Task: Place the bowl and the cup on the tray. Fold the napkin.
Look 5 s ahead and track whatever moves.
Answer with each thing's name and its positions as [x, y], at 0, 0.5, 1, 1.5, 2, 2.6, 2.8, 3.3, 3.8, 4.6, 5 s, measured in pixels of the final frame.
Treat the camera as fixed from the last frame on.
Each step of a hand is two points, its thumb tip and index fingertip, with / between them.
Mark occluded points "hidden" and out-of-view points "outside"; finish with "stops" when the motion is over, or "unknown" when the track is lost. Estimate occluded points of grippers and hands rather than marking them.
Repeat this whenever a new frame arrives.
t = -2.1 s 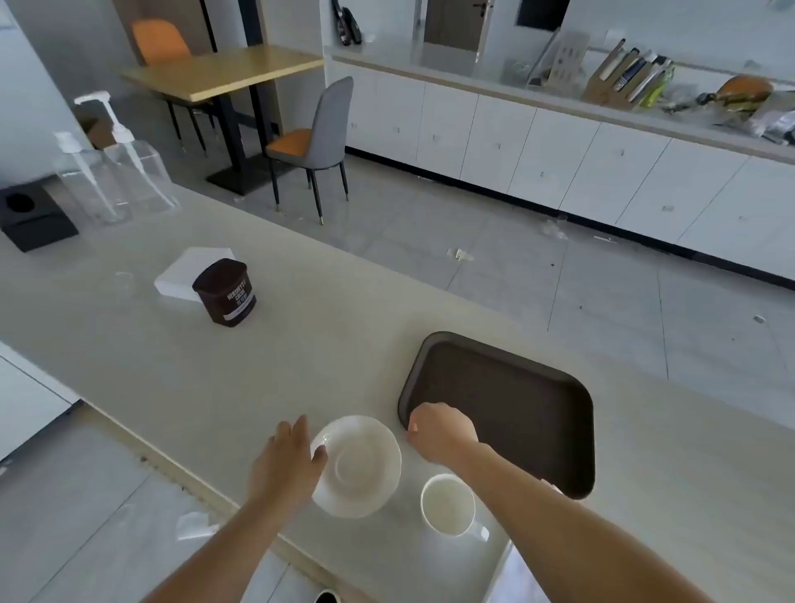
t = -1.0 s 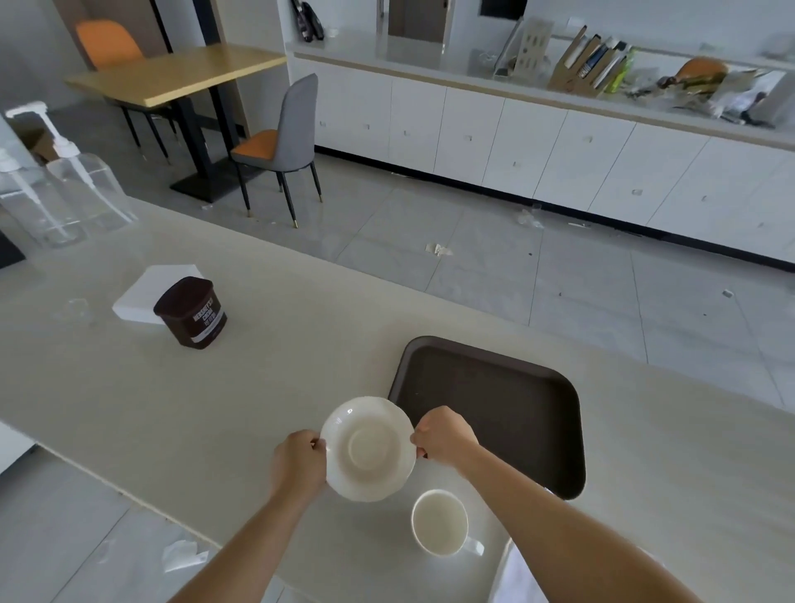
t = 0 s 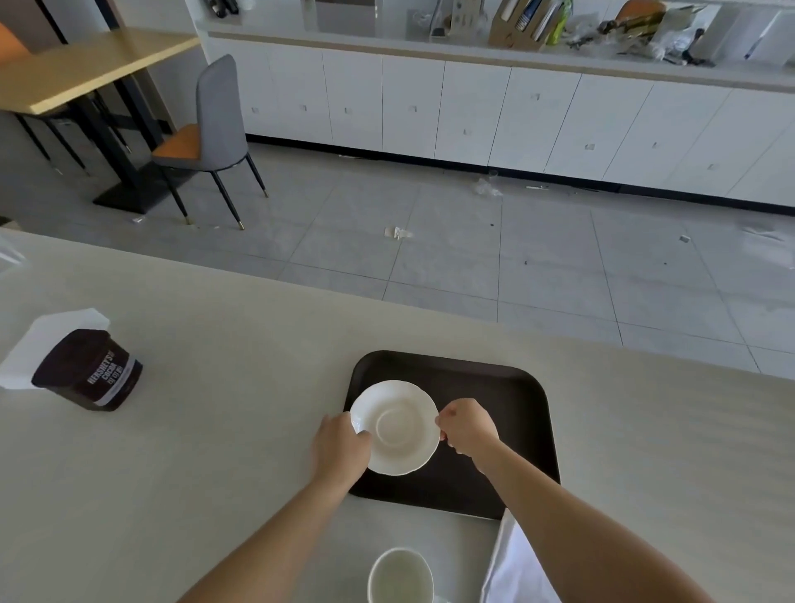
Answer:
white cup with handle: [401, 579] [401, 579] [401, 579] [401, 585] [463, 483] [470, 446] stops
white cloth napkin: [525, 573] [525, 573] [525, 573] [525, 573] [525, 573] [525, 573] [525, 573] [525, 573] outside outside outside
left hand: [355, 433]/[356, 434] [315, 459]/[311, 432] [314, 472]/[301, 439] [315, 475]/[301, 443] [313, 476]/[300, 442] [314, 476]/[300, 440] [314, 477]/[301, 442] [315, 493]/[301, 457] outside outside outside
right hand: [444, 420]/[439, 432] [446, 428]/[450, 418] [466, 564]/[450, 561] outside/[433, 594] [497, 498]/[497, 495] [500, 457]/[500, 456] [498, 459]/[505, 447] [546, 517]/[549, 498] outside outside outside

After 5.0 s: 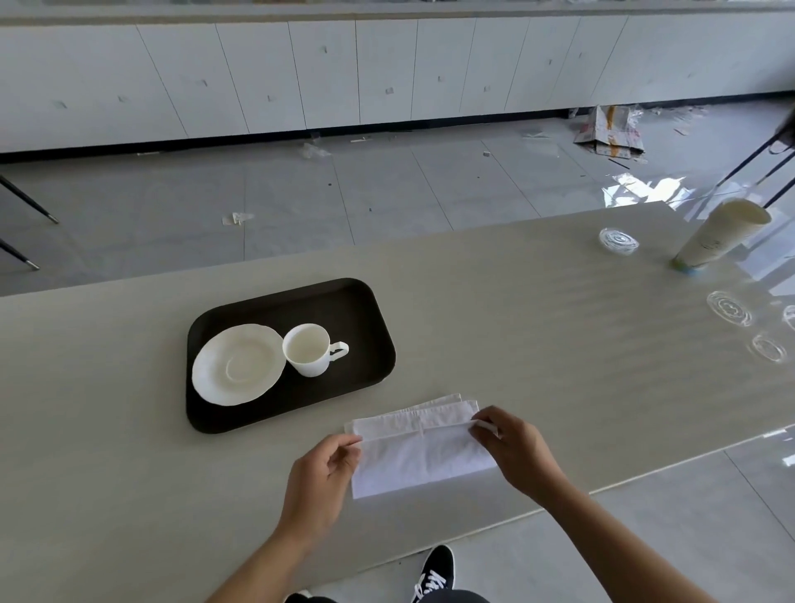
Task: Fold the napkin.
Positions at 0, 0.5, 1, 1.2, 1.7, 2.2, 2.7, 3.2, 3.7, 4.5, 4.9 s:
white cloth napkin: [419, 449] [419, 443] [415, 441] [414, 439] [409, 440] [413, 441] [421, 433] [439, 429] [439, 409] [431, 415] [440, 417]
left hand: [358, 452]/[365, 444] [354, 431]/[355, 420] [352, 433]/[347, 413] [376, 457]/[374, 425] [383, 468]/[353, 425] [369, 455]/[360, 460] [367, 449]/[368, 450] [394, 433]/[399, 417] [458, 427]/[464, 419] [435, 462]/[444, 463] [443, 443]/[423, 406]
right hand: [472, 430]/[475, 431] [459, 403]/[463, 405] [455, 397]/[458, 385] [448, 408]/[452, 379] [432, 432]/[444, 389] [412, 424]/[406, 410] [422, 461]/[415, 441] [478, 422]/[484, 435] [476, 433]/[477, 445] [460, 409]/[456, 398] [457, 422]/[445, 385]

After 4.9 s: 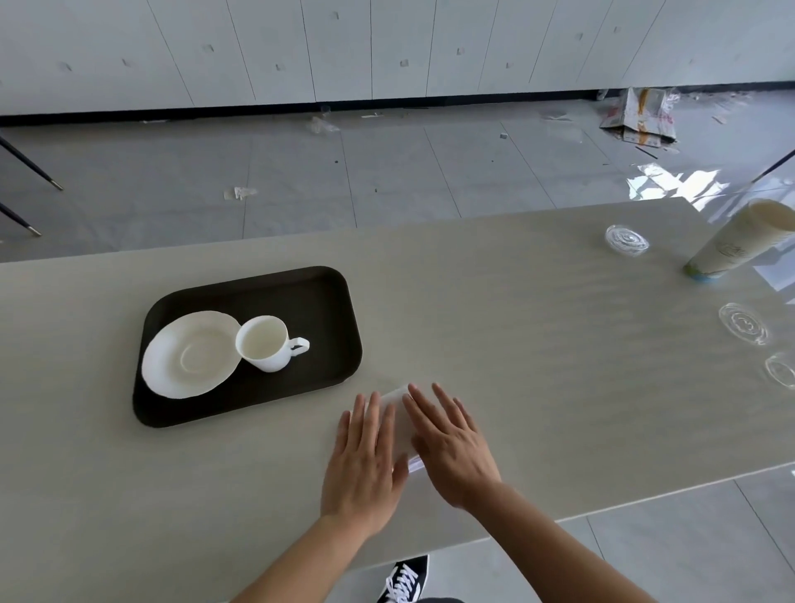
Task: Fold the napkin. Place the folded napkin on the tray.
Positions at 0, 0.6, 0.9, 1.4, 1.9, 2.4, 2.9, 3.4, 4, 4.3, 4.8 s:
white cloth napkin: [400, 426] [398, 425] [394, 434] [395, 432] [392, 431] [383, 422] [367, 378] [345, 322] [335, 325] [334, 328] [328, 346]
left hand: [399, 456]/[384, 412] [405, 461]/[381, 416] [375, 463]/[362, 449] [384, 475]/[373, 448] [373, 468]/[373, 437] [356, 462]/[362, 430] [335, 413]/[346, 384] [313, 342]/[324, 332] [348, 369]/[339, 341] [341, 382]/[331, 348] [294, 439]/[298, 409]
right hand: [418, 434]/[407, 393] [411, 439]/[408, 396] [420, 439]/[431, 407] [431, 449]/[438, 448] [431, 452]/[432, 452] [417, 445]/[421, 447] [400, 404]/[399, 410] [372, 340]/[371, 346] [358, 342]/[361, 343] [357, 342]/[361, 341] [327, 351]/[327, 348]

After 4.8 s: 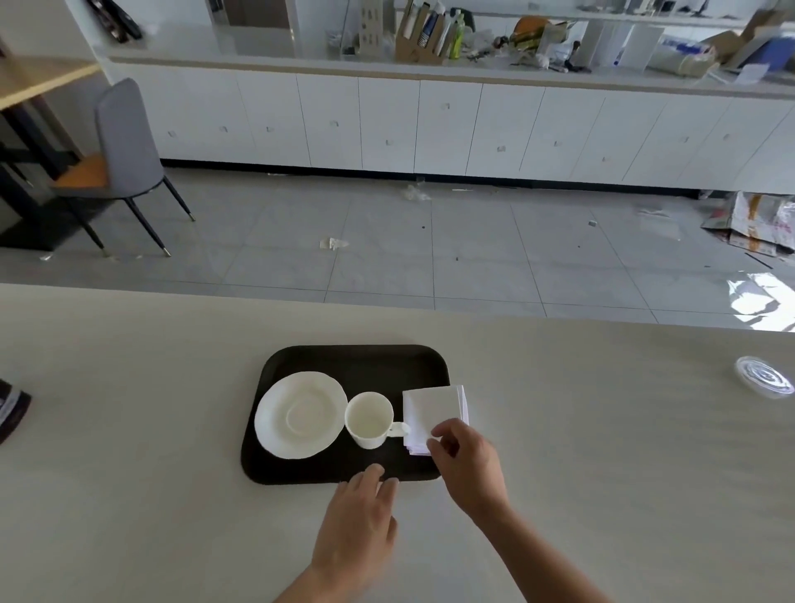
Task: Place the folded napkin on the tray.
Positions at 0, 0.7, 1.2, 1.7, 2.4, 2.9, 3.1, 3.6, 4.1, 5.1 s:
shallow white bowl: [301, 415] [301, 415] [301, 415] [302, 414] [304, 390] [302, 380] stops
white cup with handle: [370, 419] [370, 419] [370, 419] [370, 419] [370, 419] [370, 419] [370, 419] [370, 419] [373, 418] [366, 373]
left hand: [387, 534]/[394, 500] [226, 447]/[217, 424] stops
right hand: [433, 445]/[434, 443] [377, 389]/[376, 395] [338, 371]/[344, 367] [332, 383]/[342, 383] [344, 361]/[339, 368] [343, 356]/[338, 364] [337, 352]/[339, 359] [403, 402]/[397, 404] [398, 420]/[399, 428] [368, 391]/[374, 404]

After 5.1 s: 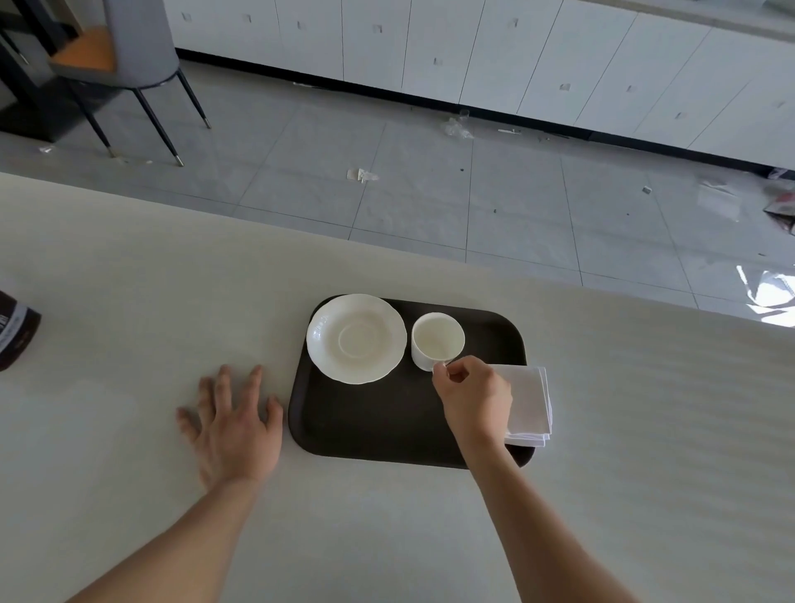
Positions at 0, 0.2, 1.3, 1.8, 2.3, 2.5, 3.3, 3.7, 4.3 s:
white cloth napkin: [522, 403] [522, 403] [522, 403] [522, 403] [522, 403] [528, 408] [507, 377] [503, 363] [501, 359]
left hand: [269, 403]/[253, 373] [269, 404]/[253, 373] [269, 404]/[253, 374] [267, 405]/[250, 377] [467, 426]/[465, 411] [481, 411]/[475, 424] [478, 408]/[472, 380] [489, 434]/[477, 379] [497, 429]/[479, 379]
right hand: [441, 363]/[446, 380] [429, 362]/[436, 380] [425, 367]/[436, 386] [499, 400]/[502, 413] [572, 408]/[578, 412] [549, 401]/[562, 403] [530, 389]/[531, 398] [521, 370]/[528, 370] [518, 380]/[525, 371]

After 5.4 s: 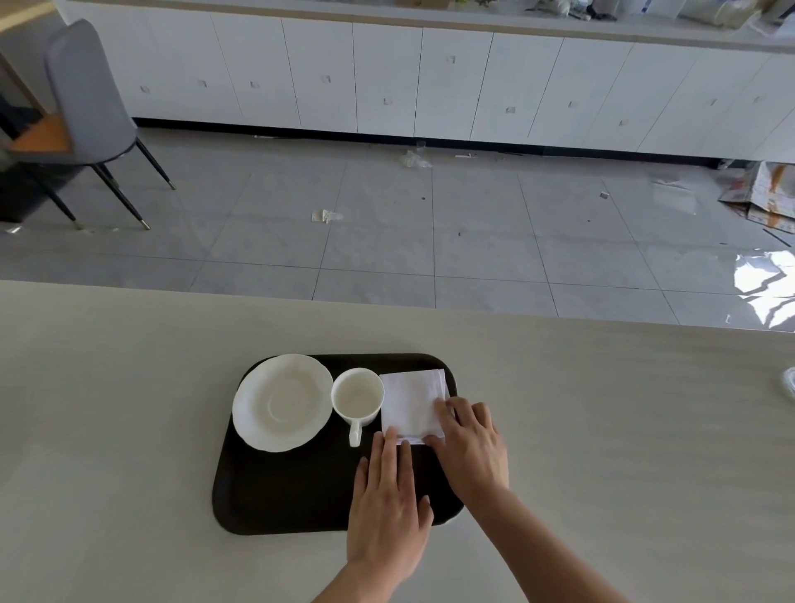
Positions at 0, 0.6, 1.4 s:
left hand: [425, 504]/[400, 447] [423, 485]/[395, 437] [414, 491]/[397, 445]

